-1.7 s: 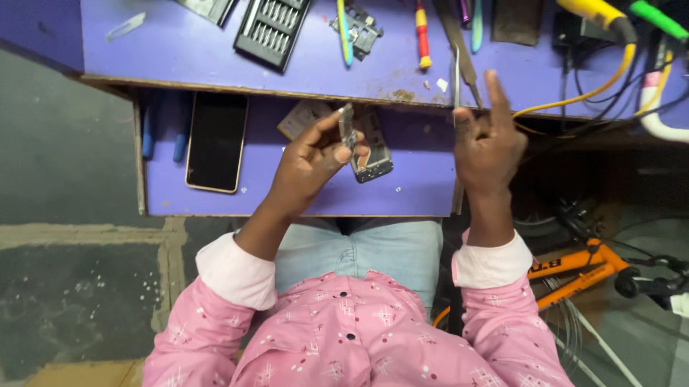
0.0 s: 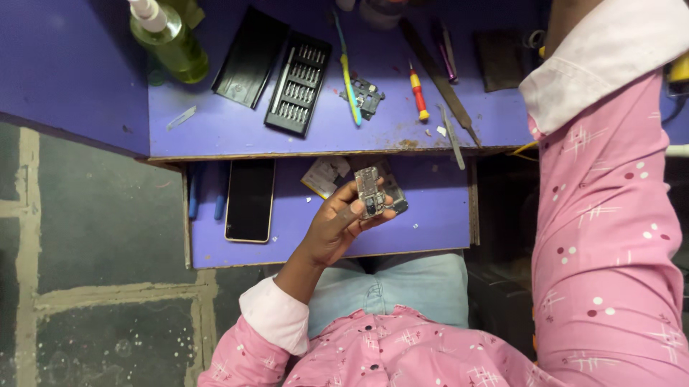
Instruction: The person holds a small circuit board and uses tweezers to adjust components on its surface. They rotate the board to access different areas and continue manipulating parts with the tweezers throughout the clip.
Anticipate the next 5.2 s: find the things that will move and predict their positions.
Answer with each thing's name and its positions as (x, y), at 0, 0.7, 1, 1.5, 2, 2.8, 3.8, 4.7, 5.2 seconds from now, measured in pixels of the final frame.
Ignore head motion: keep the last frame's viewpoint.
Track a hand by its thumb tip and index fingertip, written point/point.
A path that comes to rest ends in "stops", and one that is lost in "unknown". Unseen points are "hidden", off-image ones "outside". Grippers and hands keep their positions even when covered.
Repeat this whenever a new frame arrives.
small phone circuit board: (369, 192) (364, 184) (356, 181) (356, 183) (363, 184) (369, 188) (350, 190) (373, 201) (379, 199)
teal-headed toothbrush: hidden (518, 43) (435, 201) (389, 205) (382, 187) (381, 193) (380, 249) (385, 231) (390, 214)
left hand: (359, 202)/(377, 180) (354, 197)/(376, 172) (346, 193)/(369, 170) (354, 203)/(365, 172) (367, 211)/(371, 180) (378, 217)/(376, 183) (346, 217)/(360, 180) (377, 231)/(383, 196) (385, 224)/(387, 193)
right hand: outside/(453, 4) (502, 74)/(475, 106) (443, 151)/(424, 163) (392, 215)/(401, 196) (381, 205)/(387, 206) (384, 211)/(389, 203) (383, 248)/(390, 233) (391, 229)/(400, 222) (392, 222)/(400, 213)

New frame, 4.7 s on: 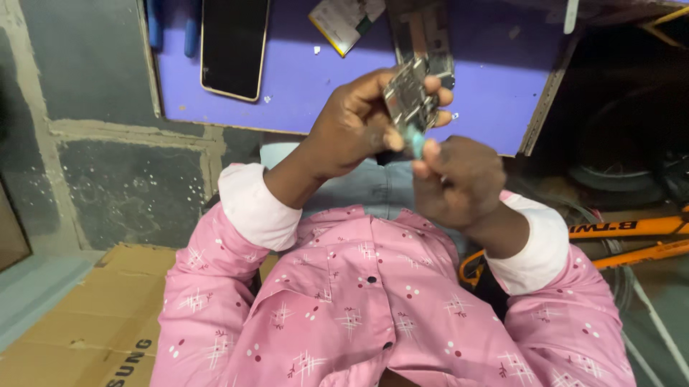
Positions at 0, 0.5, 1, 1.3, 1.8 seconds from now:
small phone circuit board: (410, 98) (419, 96) (354, 53) (368, 74) (392, 88)
teal-headed toothbrush: (417, 144) (432, 121) (425, 144) (439, 143) (441, 141)
left hand: (406, 147)/(427, 91) (420, 138)/(435, 86) (348, 110)/(384, 39) (350, 123)/(392, 48) (368, 134)/(398, 54)
right hand: (427, 145)/(443, 139) (431, 135)/(447, 125) (423, 152)/(437, 143) (437, 162)/(458, 140) (436, 159)/(460, 138)

